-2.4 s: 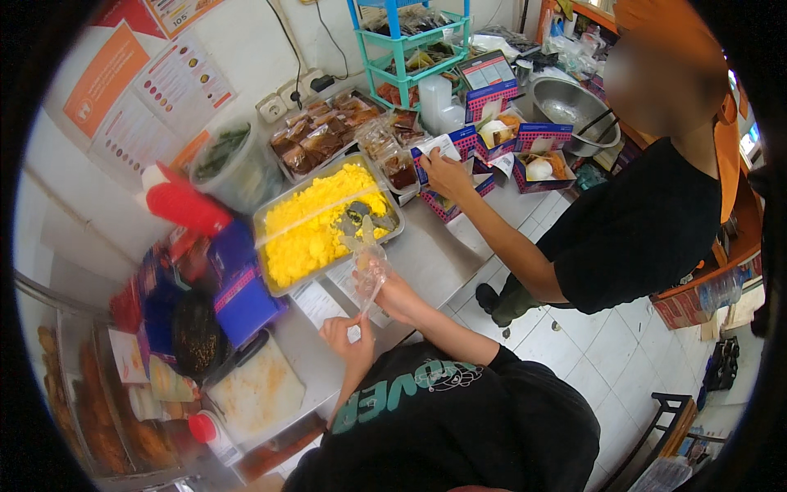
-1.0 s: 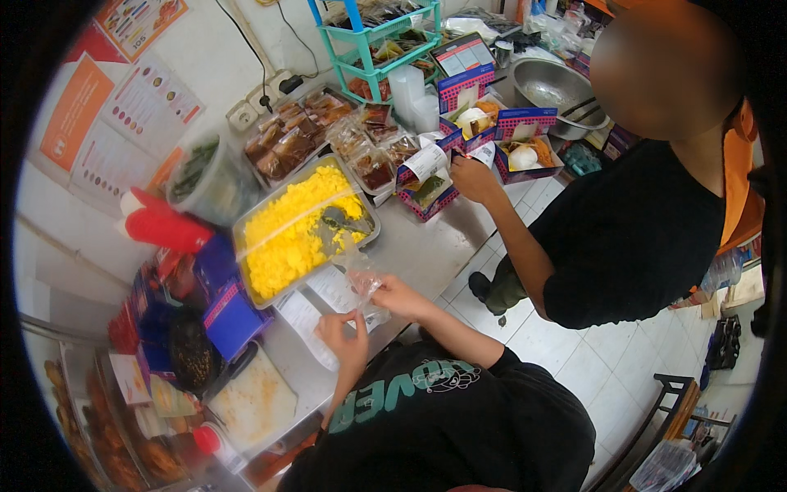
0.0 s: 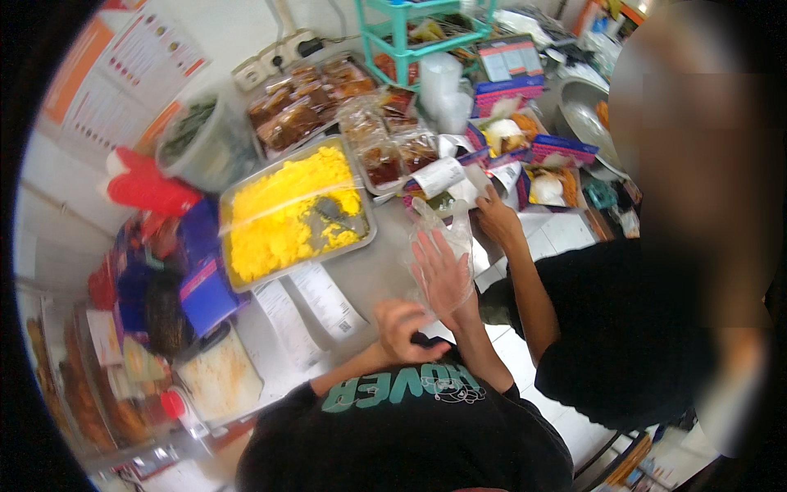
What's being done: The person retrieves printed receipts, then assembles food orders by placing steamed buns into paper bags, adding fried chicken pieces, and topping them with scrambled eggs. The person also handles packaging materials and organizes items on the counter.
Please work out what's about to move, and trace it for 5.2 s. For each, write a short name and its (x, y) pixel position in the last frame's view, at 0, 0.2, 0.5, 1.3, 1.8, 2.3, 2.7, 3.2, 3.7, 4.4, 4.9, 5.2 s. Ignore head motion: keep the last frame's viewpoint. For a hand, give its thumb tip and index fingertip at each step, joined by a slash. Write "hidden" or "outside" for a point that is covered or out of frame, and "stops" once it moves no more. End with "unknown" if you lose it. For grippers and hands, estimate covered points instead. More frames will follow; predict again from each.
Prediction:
left hand: (444, 329)/(426, 306) (416, 317)/(402, 303) (374, 318)/(368, 317) (380, 312)/(373, 307) (408, 343)/(407, 338) (392, 355)/(394, 349) (200, 263)/(200, 255) (140, 180)/(137, 174) (139, 158)/(142, 153) (142, 149)/(144, 145) (143, 153)/(146, 148) (140, 169)/(142, 162)
right hand: (470, 258)/(432, 235) (433, 246)/(398, 229) (355, 309)/(340, 278) (410, 265)/(375, 253) (443, 249)/(397, 233) (375, 230)/(318, 233) (424, 218)/(381, 183) (438, 241)/(406, 224) (400, 255)/(369, 237) (401, 238)/(377, 228) (404, 238)/(380, 229) (431, 241)/(401, 229)

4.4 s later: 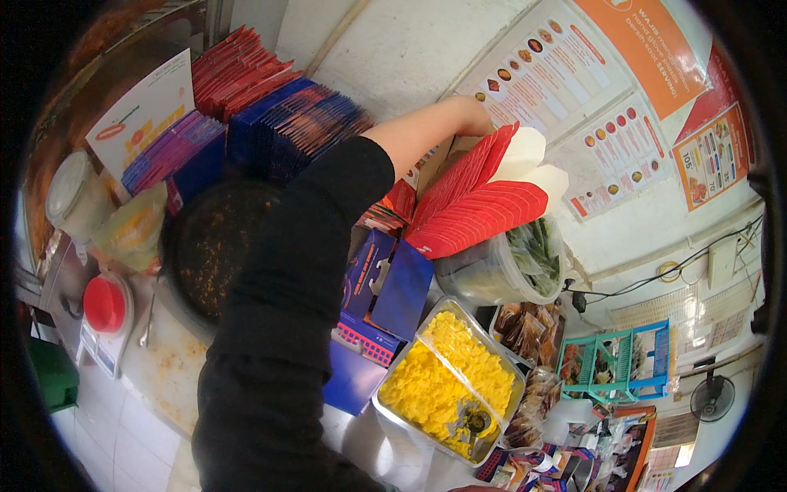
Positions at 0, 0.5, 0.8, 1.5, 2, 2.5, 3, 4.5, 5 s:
brown paper food box: hidden hidden hidden hidden hidden (246, 21) outside outside outside
brown paper food box: hidden hidden hidden hidden hidden (246, 21) outside outside outside
blue and pink meal box: (357, 367) (357, 367) (357, 367) (357, 367) (357, 367) (357, 367) (357, 367) (357, 367) (326, 339)
left hand: (490, 143)/(481, 129) (476, 136)/(480, 136) (454, 134)/(459, 132) unknown
right hand: outside/(511, 484) outside/(508, 482) outside/(504, 483) outside outside outside outside (476, 465)/(466, 457) (452, 475)/(447, 466)

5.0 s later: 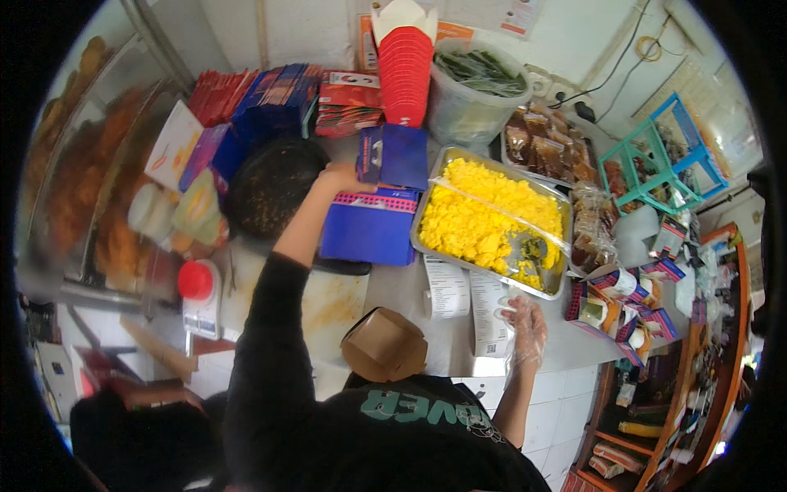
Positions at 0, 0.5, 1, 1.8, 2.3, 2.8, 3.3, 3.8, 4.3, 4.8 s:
printed receipt: (448, 288) (448, 288) (448, 288) (448, 288) (448, 288) (448, 288) (448, 288) (448, 288) (448, 288) (490, 344)
blue and pink meal box: (369, 225) (373, 203) (439, 332) (480, 381) (566, 365) (536, 309) (547, 314) stops
blue and pink meal box: hidden (376, 233) (376, 233) (376, 233) (372, 222) (358, 191) (511, 385) (503, 408) (555, 370) (547, 375)
left hand: (369, 193)/(349, 175) (349, 200)/(340, 186) (426, 381)/(456, 384) (414, 345)/(425, 329) (343, 244)/(350, 196) (346, 235)/(342, 222) (498, 418)/(504, 415) (477, 391)/(466, 375) (464, 342)/(434, 320) (481, 347)/(480, 313)
right hand: (520, 304)/(517, 300) (518, 308)/(518, 302) (466, 301)/(476, 270) (543, 384)/(555, 352) (579, 386)/(585, 376) (572, 328)/(580, 324) (523, 376)/(528, 344) (539, 402)/(549, 372) (567, 381)/(567, 370) (557, 375)/(556, 366)

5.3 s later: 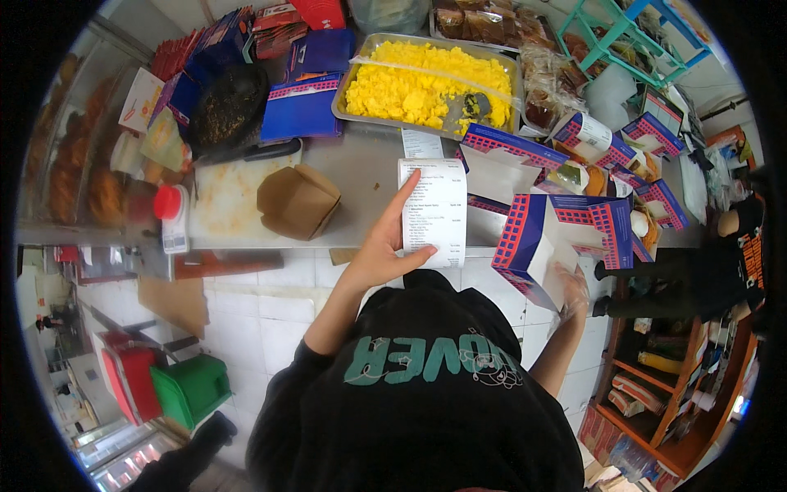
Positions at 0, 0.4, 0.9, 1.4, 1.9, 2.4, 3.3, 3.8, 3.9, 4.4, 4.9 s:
printed receipt: (434, 214) (426, 266) (450, 255) (457, 263) (448, 207) (448, 207) (448, 207) hidden hidden hidden hidden
printed receipt with QR code: (421, 144) (421, 144) (421, 144) (421, 144) (425, 172) (391, 178) (390, 185) (390, 185) (390, 185) hidden hidden
brown paper food box: (298, 202) (298, 202) (298, 202) (298, 202) (298, 202) (298, 202) (296, 340) (216, 388) (201, 390) (129, 379) (113, 346)
brown paper food box: (298, 202) (298, 202) (298, 202) (298, 202) (298, 202) (298, 202) (297, 335) (214, 385) (198, 386) (134, 330) (106, 334)
blue and pink meal box: (559, 244) (564, 280) (578, 316) (501, 208) (498, 213) (500, 226) (498, 231) (498, 231) (498, 231) hidden hidden
left hand: (433, 251)/(417, 171) (427, 303)/(417, 217) (457, 303)/(449, 241) (463, 287)/(449, 252) (437, 226)/(432, 196) (411, 235)/(396, 208) (284, 349)/(290, 351) (218, 389)/(229, 379) (208, 391)/(217, 386) (126, 385)/(129, 383) (115, 346)/(113, 341)
right hand: (556, 263)/(561, 256) (553, 304)/(559, 296) (564, 337)/(571, 327) (534, 217)/(545, 202) (534, 208)/(545, 195) (528, 213)/(542, 200) (297, 343)/(261, 322) (206, 396)/(191, 388) (190, 396)/(181, 388) (130, 329)/(132, 323) (103, 335)/(104, 330)

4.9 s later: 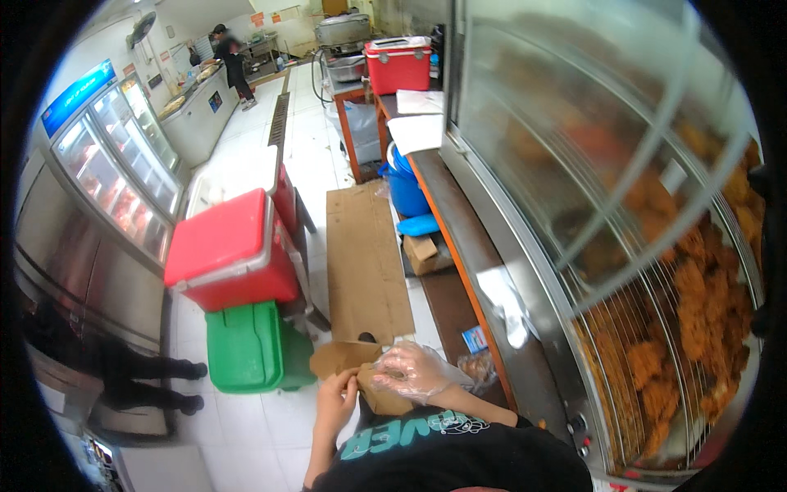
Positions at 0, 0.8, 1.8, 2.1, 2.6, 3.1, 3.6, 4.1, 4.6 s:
brown paper food box: (339, 362) (376, 113) (413, 107) stops
brown paper food box: (385, 389) (404, 148) (447, 132) stops
white rice ball: hidden (216, 193) (216, 193) (216, 199) (262, 148) (302, 115) (380, 90) (410, 96) (412, 86)
white rice ball: hidden hidden hidden hidden hidden (269, 199) (273, 144) (403, 99) (404, 99)
left hand: (351, 381)/(357, 369) (378, 123)/(380, 118) (227, 205)/(220, 218) (226, 209)/(209, 210) (267, 169)/(271, 177) (280, 201)/(273, 192) (286, 144)/(270, 145) (403, 104)/(400, 91) (413, 87)/(425, 92)
right hand: (377, 378)/(382, 366) (411, 154)/(413, 153) (360, 122)/(361, 119) (328, 126)/(328, 123) (263, 156)/(266, 155) (316, 116)/(308, 128) (399, 96)/(392, 99) (422, 104)/(427, 105) (416, 97)/(423, 99)

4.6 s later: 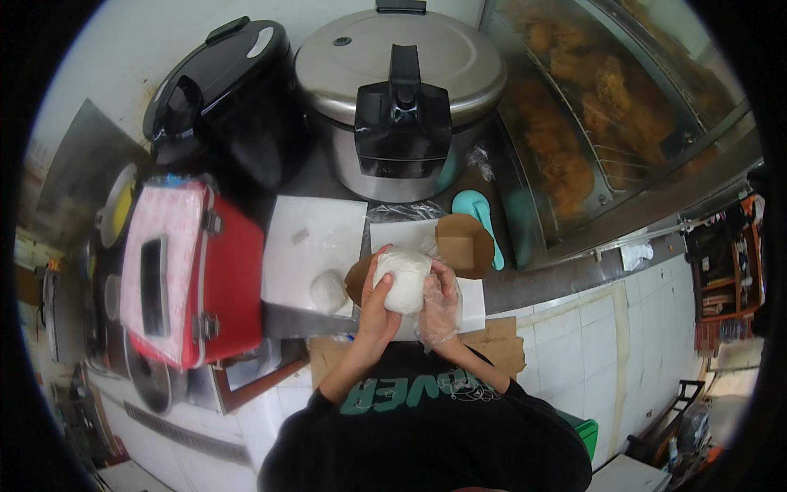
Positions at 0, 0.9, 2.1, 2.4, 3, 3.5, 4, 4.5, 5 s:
brown paper food box: (360, 280) (388, 285) (363, 293) (363, 293) (363, 293) (363, 293) (363, 293) (363, 293) (363, 303)
white rice ball: (402, 280) (472, 240) (476, 231) (472, 228) (460, 229) (456, 241) stops
white rice ball: (328, 292) (328, 292) (328, 292) (328, 292) (328, 293) (330, 289) (362, 301) (395, 291) (399, 277)
white rice wrapper: hidden hidden hidden hidden (477, 227) (483, 155) (480, 168) stops
left hand: (391, 277)/(392, 249) (411, 251)/(407, 235) (311, 307)/(295, 295) (309, 306)/(293, 294) (333, 299)/(312, 283) (342, 306)/(311, 282) (383, 322)/(334, 290) (418, 323)/(379, 270) (396, 314)/(353, 271)
right hand: (424, 279)/(425, 262) (487, 223)/(485, 234) (480, 200)/(487, 206) (474, 202)/(484, 209) (480, 186)/(493, 196) (490, 158)/(502, 151) (372, 295)/(366, 269) (421, 265)/(413, 272) (404, 256)/(411, 263)

